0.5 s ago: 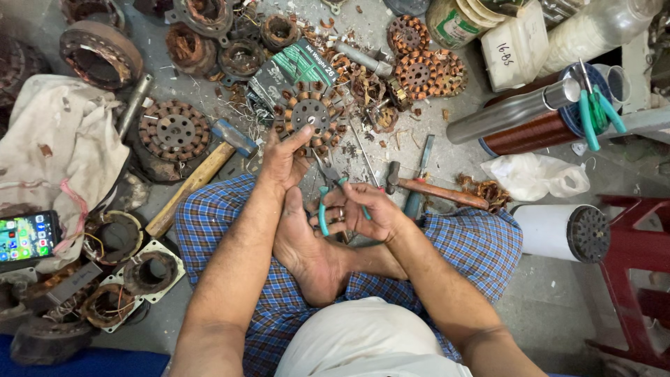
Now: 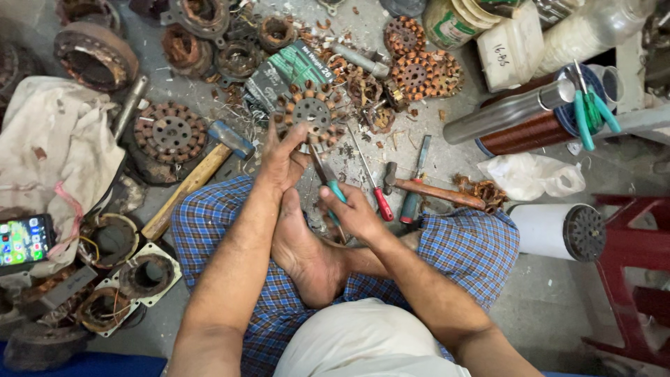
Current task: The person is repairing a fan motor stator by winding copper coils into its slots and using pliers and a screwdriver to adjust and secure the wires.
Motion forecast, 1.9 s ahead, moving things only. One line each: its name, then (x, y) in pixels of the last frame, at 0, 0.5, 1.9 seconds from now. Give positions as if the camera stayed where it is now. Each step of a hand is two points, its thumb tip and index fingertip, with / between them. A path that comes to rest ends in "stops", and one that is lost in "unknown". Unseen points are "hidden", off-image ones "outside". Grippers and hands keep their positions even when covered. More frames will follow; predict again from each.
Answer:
right hand: (322, 192)/(323, 205) (348, 183)/(330, 203) (330, 191)/(336, 205)

